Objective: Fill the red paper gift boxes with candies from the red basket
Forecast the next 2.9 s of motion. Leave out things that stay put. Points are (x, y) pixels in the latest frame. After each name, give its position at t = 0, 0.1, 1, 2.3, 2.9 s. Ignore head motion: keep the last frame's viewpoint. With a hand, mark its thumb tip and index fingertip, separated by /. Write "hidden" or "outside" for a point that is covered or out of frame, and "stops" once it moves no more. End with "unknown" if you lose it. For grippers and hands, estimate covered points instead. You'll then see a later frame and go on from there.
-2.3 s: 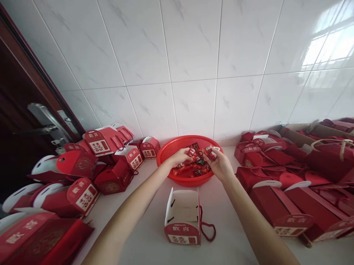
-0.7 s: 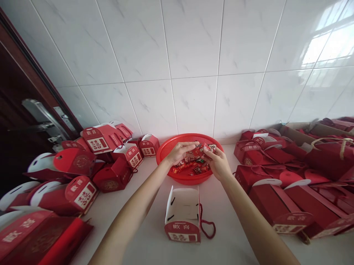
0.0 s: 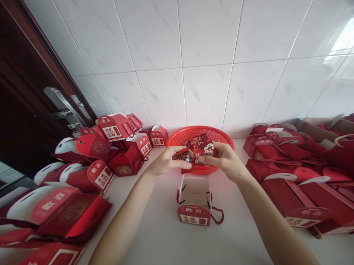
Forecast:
handful of wrapped candies: (184, 156) (180, 155) (179, 156) (180, 159) (177, 156)
handful of red and white wrapped candies: (207, 151) (208, 151) (203, 154) (200, 160) (188, 199)
left hand: (193, 166)/(193, 158) (189, 166)/(190, 158) (191, 164)/(194, 157) (188, 166)/(195, 155) (182, 156)/(186, 148)
right hand: (197, 158)/(199, 156) (198, 159)/(201, 158) (202, 156)/(201, 160) (190, 163)/(195, 163) (198, 174)/(203, 173)

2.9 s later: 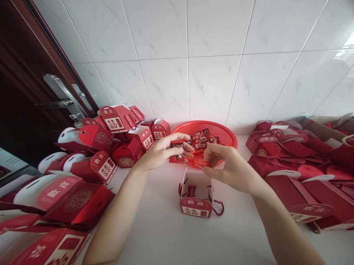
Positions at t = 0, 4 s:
red gift box with cord handles: (196, 196) (194, 188)
handful of wrapped candies: (180, 149) (189, 198)
left hand: (186, 150)/(190, 141) (179, 176)/(193, 172)
right hand: (202, 168)/(207, 167) (211, 185)/(206, 187)

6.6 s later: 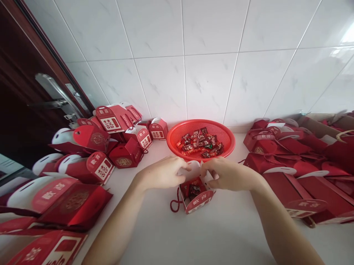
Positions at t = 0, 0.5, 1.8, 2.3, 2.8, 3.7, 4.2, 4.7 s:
red gift box with cord handles: (195, 191) (196, 192) (201, 197) (202, 196) (203, 196) (203, 198) (193, 192) (195, 191)
right hand: (212, 184)/(208, 184) (208, 178)/(198, 188) (198, 199)/(200, 201) (202, 196)/(203, 200) (205, 187)/(206, 194) (202, 194)/(203, 197) (211, 193)/(213, 202) (199, 178)/(212, 177)

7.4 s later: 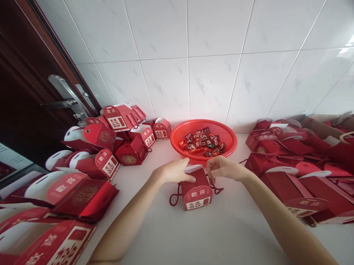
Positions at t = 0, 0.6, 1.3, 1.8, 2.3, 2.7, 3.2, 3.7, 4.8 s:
red gift box with cord handles: (196, 189) (197, 189) (199, 186) (192, 185) (194, 185) (195, 186) (195, 185) (209, 186) (207, 188)
left hand: (195, 181)/(191, 168) (196, 185)/(191, 173) (183, 158)/(188, 147) (188, 189)/(196, 158) (191, 184)/(191, 178) (192, 181)/(190, 176) (196, 158)/(200, 153) (205, 171)/(213, 151) (206, 182)/(196, 179)
right hand: (210, 177)/(211, 175) (210, 184)/(199, 185) (207, 186)/(203, 189) (208, 175)/(200, 167) (209, 166)/(200, 152) (197, 183)/(187, 174) (202, 167)/(196, 160) (204, 169)/(200, 159) (216, 168)/(208, 171)

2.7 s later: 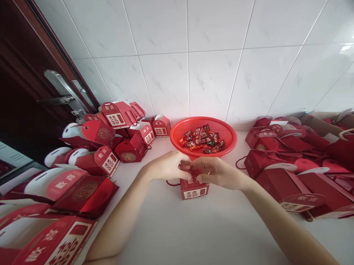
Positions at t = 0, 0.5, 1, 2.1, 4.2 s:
red gift box with cord handles: (194, 182) (195, 181) (208, 182) (206, 185) outside
left hand: (191, 178)/(190, 173) (195, 155)/(199, 150) (204, 168)/(213, 147) (206, 179)/(196, 175) outside
right hand: (197, 179)/(187, 171) (201, 163)/(196, 156) (203, 165)/(200, 156) (215, 164)/(207, 168) outside

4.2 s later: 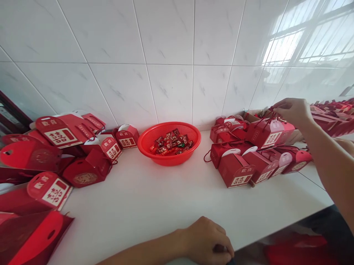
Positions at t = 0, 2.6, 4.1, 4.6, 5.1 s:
red gift box with gold emblem: (30, 158) (23, 160) (172, 178) (169, 185) (165, 193)
left hand: (227, 261)/(230, 261) (27, 153)/(18, 158) (173, 194)/(169, 195) (170, 202)/(174, 170) (166, 214)/(169, 175)
right hand: (272, 110)/(271, 110) (160, 209)/(161, 213) (186, 170)/(191, 171) (189, 173)/(196, 178) (185, 178)/(193, 183)

